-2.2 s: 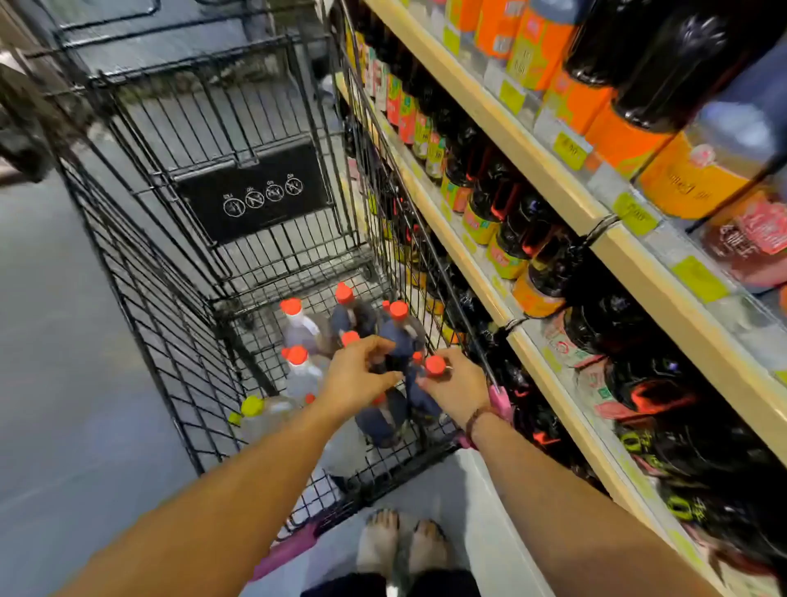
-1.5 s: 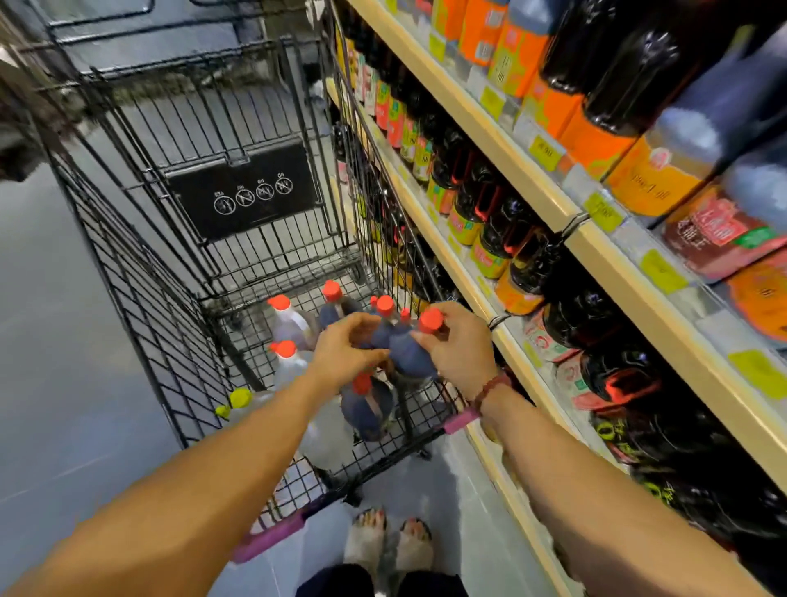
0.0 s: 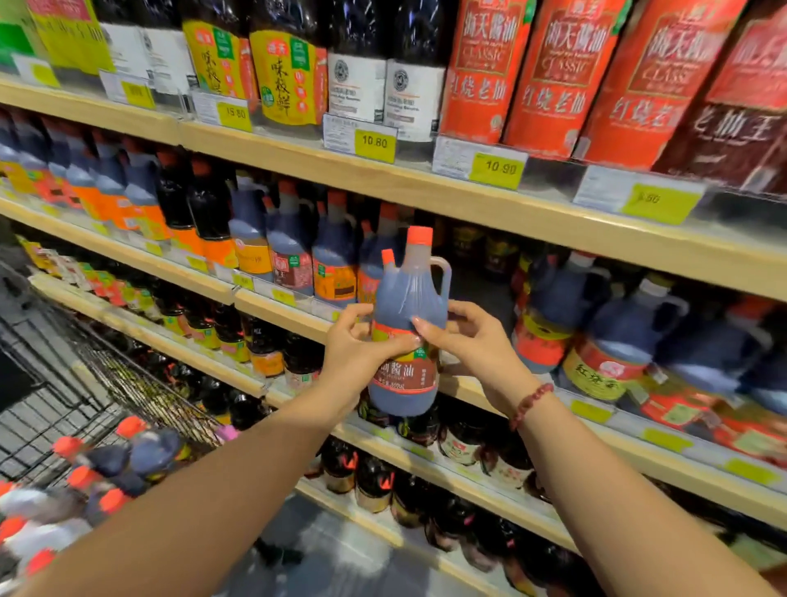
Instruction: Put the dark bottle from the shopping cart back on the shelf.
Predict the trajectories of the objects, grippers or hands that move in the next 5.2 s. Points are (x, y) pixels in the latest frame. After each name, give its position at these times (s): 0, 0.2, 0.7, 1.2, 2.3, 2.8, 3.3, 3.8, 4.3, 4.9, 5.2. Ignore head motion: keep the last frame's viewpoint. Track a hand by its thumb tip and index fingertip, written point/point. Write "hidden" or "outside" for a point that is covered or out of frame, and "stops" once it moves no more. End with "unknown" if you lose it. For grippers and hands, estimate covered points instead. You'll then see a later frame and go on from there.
dark soy sauce jug with red cap: (407, 335) (441, 329) (473, 287) (462, 284) (474, 251) (473, 248) (471, 256) stops
left hand: (416, 341)/(388, 311) (456, 334)/(423, 304) (487, 303)/(451, 268) (469, 311)/(441, 273) (471, 262)/(450, 242) (465, 264)/(451, 243) (449, 288)/(444, 279) (264, 359)/(259, 347) (46, 465)/(39, 451) (84, 518)/(76, 505) (94, 522)/(86, 509)
right hand: (416, 324)/(429, 306) (444, 357)/(468, 303) (457, 318)/(484, 291) (449, 323)/(480, 279) (466, 275)/(489, 251) (463, 276)/(493, 246) (452, 293)/(469, 275) (296, 344)/(310, 318) (112, 425)/(118, 394) (105, 521)/(112, 500) (117, 506)/(120, 499)

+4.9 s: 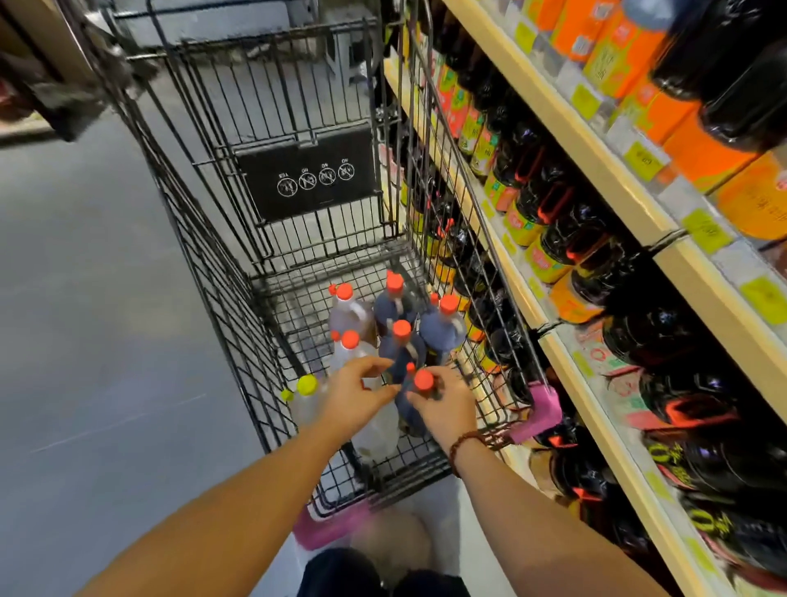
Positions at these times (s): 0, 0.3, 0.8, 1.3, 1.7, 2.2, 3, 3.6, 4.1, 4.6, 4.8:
dark soy sauce jug with red cap: (416, 404) (421, 403) (478, 371) outside outside outside outside outside outside outside outside
left hand: (396, 384)/(391, 362) (399, 389)/(394, 368) (468, 389)/(454, 326) (705, 459)/outside outside outside outside outside outside outside outside
right hand: (406, 396)/(416, 379) (418, 388)/(422, 384) (502, 342)/(510, 326) outside outside outside outside outside outside outside outside

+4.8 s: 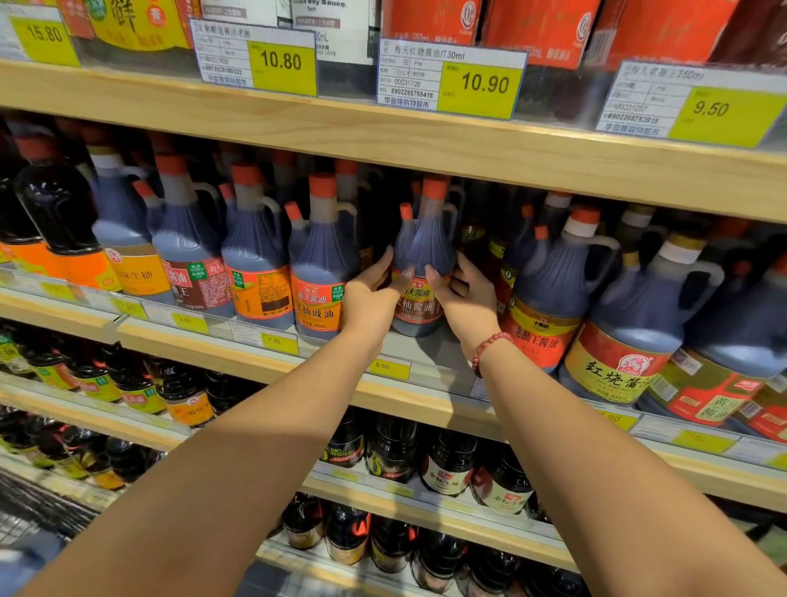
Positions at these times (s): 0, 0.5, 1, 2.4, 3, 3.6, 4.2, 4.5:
dark soy sauce jug with red cap: outside outside outside outside outside outside outside (184, 325)
left hand: (412, 271)/(392, 249) (399, 305)/(385, 283) (230, 378)/(217, 353) outside outside outside (66, 408)/(34, 357) (248, 353)/(202, 324)
right hand: (425, 268)/(447, 249) (416, 304)/(443, 279) (261, 368)/(287, 324) outside outside outside (40, 296)/(66, 278) (249, 395)/(282, 336)

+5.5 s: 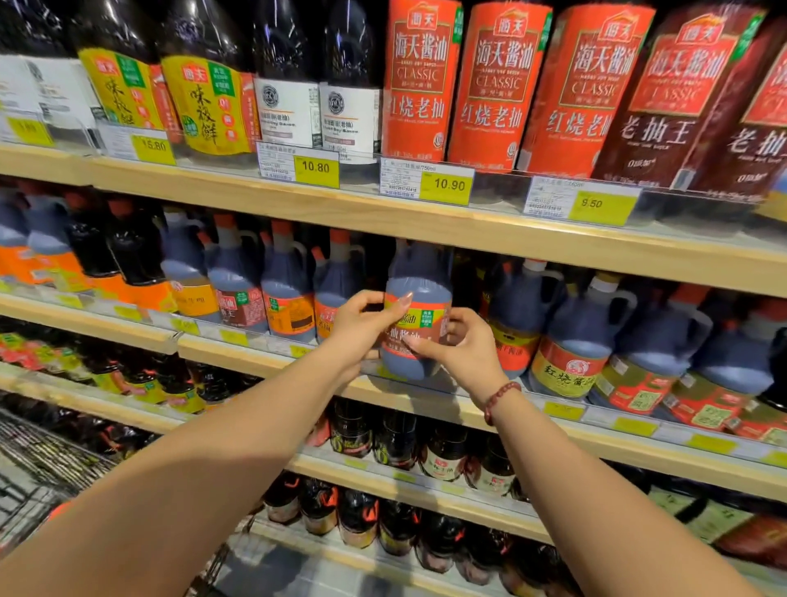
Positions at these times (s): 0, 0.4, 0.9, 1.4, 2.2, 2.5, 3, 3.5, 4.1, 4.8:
dark soy sauce jug with red cap: (416, 308) (412, 294) (402, 298) (403, 304) (399, 305) stops
dark soy sauce jug with red cap: (40, 542) (40, 542) (40, 542) (40, 542) (40, 542) (40, 542) (40, 542) (40, 542) (40, 542) (72, 534)
left hand: (412, 297)/(401, 303) (405, 288)/(395, 286) (393, 303)/(383, 296) (401, 318)/(385, 309) (389, 306)/(376, 305) (384, 317)/(369, 312) (265, 378)/(259, 371) (8, 472)/outside (18, 554)/outside (66, 561)/(52, 566)
right hand: (410, 342)/(436, 317) (404, 326)/(430, 299) (393, 335)/(417, 307) (396, 351)/(411, 327) (404, 301)/(415, 291) (403, 305)/(422, 297) (339, 371)/(351, 346) (116, 437)/(130, 409) (66, 534)/(83, 509) (88, 524)/(97, 529)

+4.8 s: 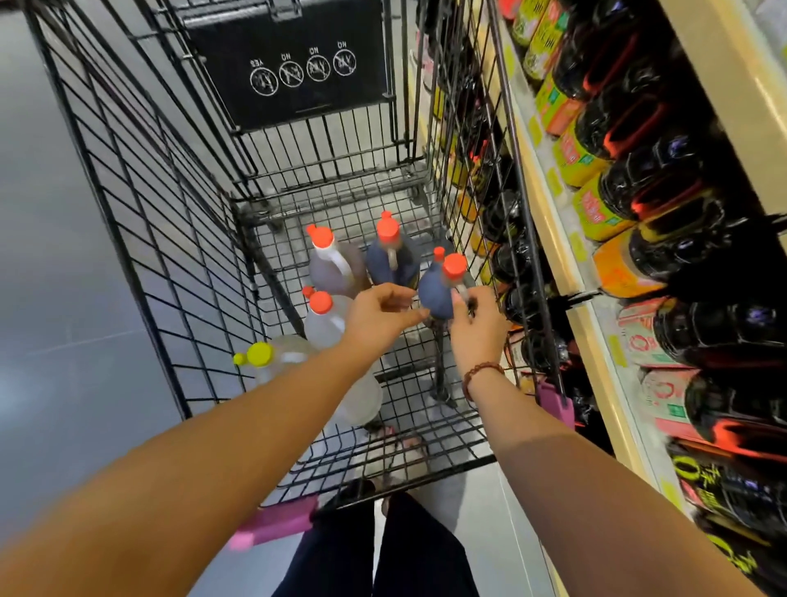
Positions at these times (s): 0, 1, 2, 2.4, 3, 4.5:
dark soy sauce jug with red cap: (443, 289) (600, 265) hidden hidden hidden hidden
left hand: (426, 312)/(415, 298) (586, 285)/(579, 214) unknown
right hand: (456, 291)/(457, 303) outside/(760, 211) unknown

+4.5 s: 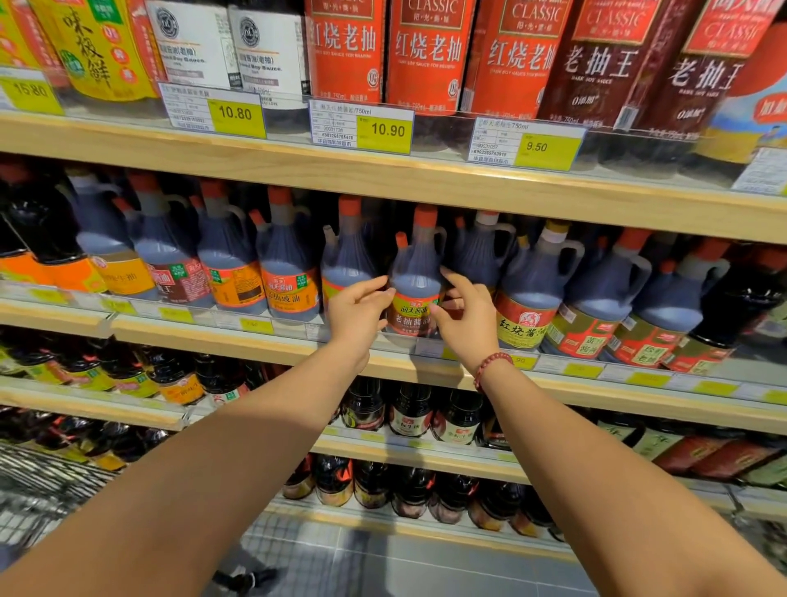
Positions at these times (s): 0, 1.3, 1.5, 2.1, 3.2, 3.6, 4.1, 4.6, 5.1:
dark soy sauce jug with red cap: (416, 281) (417, 260) (416, 260) (411, 267) hidden hidden hidden hidden hidden
left hand: (389, 293)/(386, 279) (400, 294)/(406, 269) (406, 302)/(399, 279) (299, 374)/(284, 354) outside outside outside outside outside
right hand: (432, 304)/(443, 266) (416, 294)/(419, 259) (417, 303)/(422, 274) (314, 355)/(316, 335) outside outside outside outside outside

